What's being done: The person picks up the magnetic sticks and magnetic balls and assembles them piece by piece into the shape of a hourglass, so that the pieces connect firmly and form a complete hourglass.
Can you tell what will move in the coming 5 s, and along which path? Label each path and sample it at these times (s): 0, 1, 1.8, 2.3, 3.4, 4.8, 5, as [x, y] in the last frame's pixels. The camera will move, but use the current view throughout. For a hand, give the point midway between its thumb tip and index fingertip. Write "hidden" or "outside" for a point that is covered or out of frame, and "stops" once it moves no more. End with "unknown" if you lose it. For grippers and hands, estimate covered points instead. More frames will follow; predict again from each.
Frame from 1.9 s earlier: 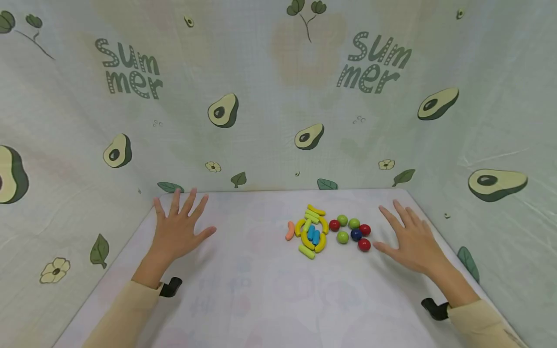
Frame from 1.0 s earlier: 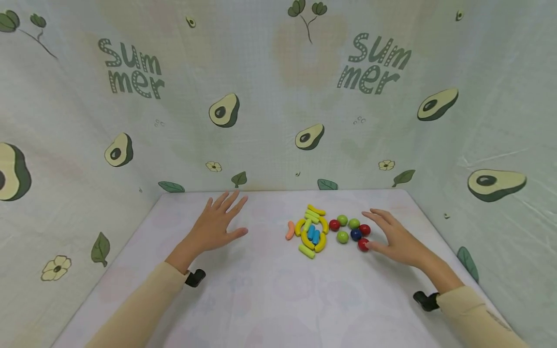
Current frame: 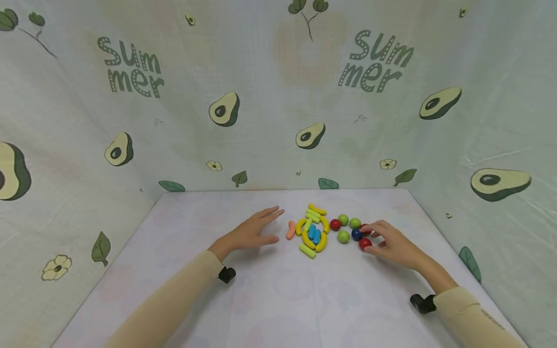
pink curved magnetic stick: [292, 230] [291, 232] [288, 233] [286, 233] [279, 236] [271, 239] [271, 239]
red magnetic ball: [365, 245] [365, 245] [365, 245] [364, 245] [365, 244] [292, 236] [289, 237]
left hand: [282, 227] [294, 238] [289, 236] [287, 236] [281, 239] [272, 242] [273, 241]
right hand: [367, 243] [368, 248] [368, 248] [368, 248] [367, 248] [291, 239] [288, 239]

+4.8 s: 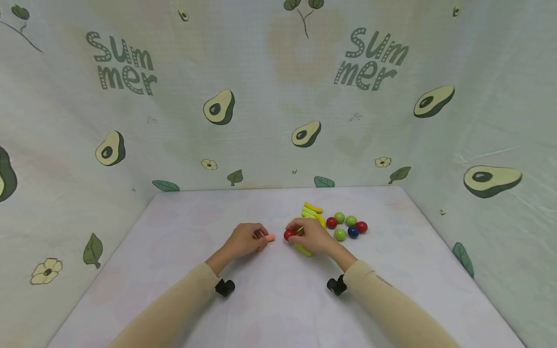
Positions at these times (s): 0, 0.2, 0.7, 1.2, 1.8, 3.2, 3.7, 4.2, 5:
pink curved magnetic stick: [267, 238] [268, 238] [269, 240] [268, 242] [266, 252] stops
red magnetic ball: [289, 235] [286, 236] [281, 236] [279, 234] [275, 236] stops
right hand: [288, 238] [285, 238] [280, 238] [280, 236] [277, 238] [320, 243] [324, 252] stops

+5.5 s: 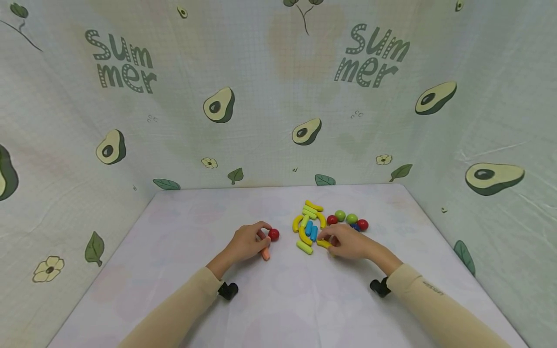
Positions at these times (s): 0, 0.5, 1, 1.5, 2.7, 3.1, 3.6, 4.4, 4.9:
red magnetic ball: [273, 235] [273, 235] [272, 234] [270, 235] [266, 238] [258, 238] hidden hidden hidden
yellow curved magnetic stick: [326, 244] [325, 244] [303, 230] [286, 229] [279, 230] [274, 232] stops
right hand: [325, 248] [325, 246] [303, 234] [286, 231] [282, 232] [279, 235] [278, 235] [297, 235] [338, 234]

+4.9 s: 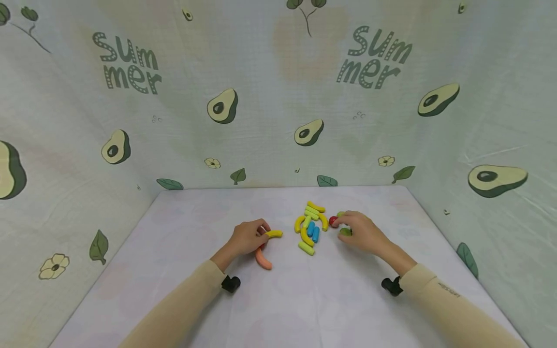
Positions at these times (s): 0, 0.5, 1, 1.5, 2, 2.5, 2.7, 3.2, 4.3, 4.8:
pink curved magnetic stick: [262, 260] [261, 261] [261, 259] [261, 260] [261, 259] [261, 259] [261, 259] [261, 260] [284, 264] [286, 263]
green magnetic ball: [345, 233] [345, 234] [342, 235] [335, 232] [311, 232] [293, 233] [290, 234] [285, 233] [279, 230] [277, 230]
right hand: [339, 234] [345, 239] [343, 240] [334, 237] [310, 236] [292, 237] [288, 237] [285, 236] [279, 232] [277, 232]

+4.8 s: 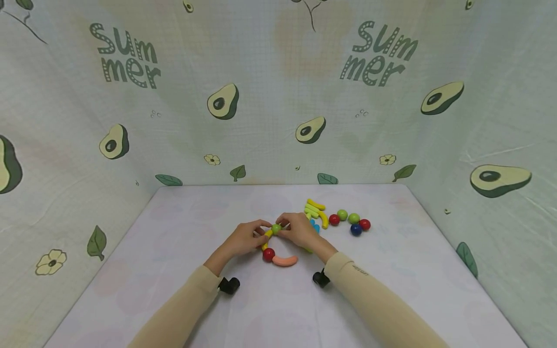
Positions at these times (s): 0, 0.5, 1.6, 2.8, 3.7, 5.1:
yellow curved magnetic stick: [325, 219] hidden [324, 218] [326, 227] [325, 226] [302, 227]
right hand: [277, 231] [303, 224] [320, 217] [324, 230] [324, 229] [302, 230]

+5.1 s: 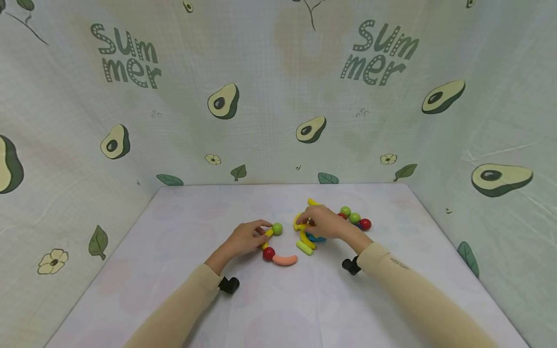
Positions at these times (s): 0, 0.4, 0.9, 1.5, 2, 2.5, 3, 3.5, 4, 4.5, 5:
red magnetic ball: [269, 254] [268, 255] [266, 256] [263, 257] [264, 259] [264, 261] [270, 265] stops
yellow curved magnetic stick: [267, 238] [266, 239] [264, 240] [260, 241] [259, 245] [256, 250] [256, 255] stops
green magnetic ball: [277, 229] [277, 230] [273, 230] [270, 231] [267, 232] [261, 232] hidden hidden hidden hidden hidden
yellow curved magnetic stick: [302, 226] [290, 226] [285, 226] [284, 228] [280, 228] [277, 229] stops
right hand: [302, 230] [288, 229] [284, 229] [284, 231] [282, 231] [281, 232] [279, 232] [286, 231] [331, 228] [354, 233] [356, 238]

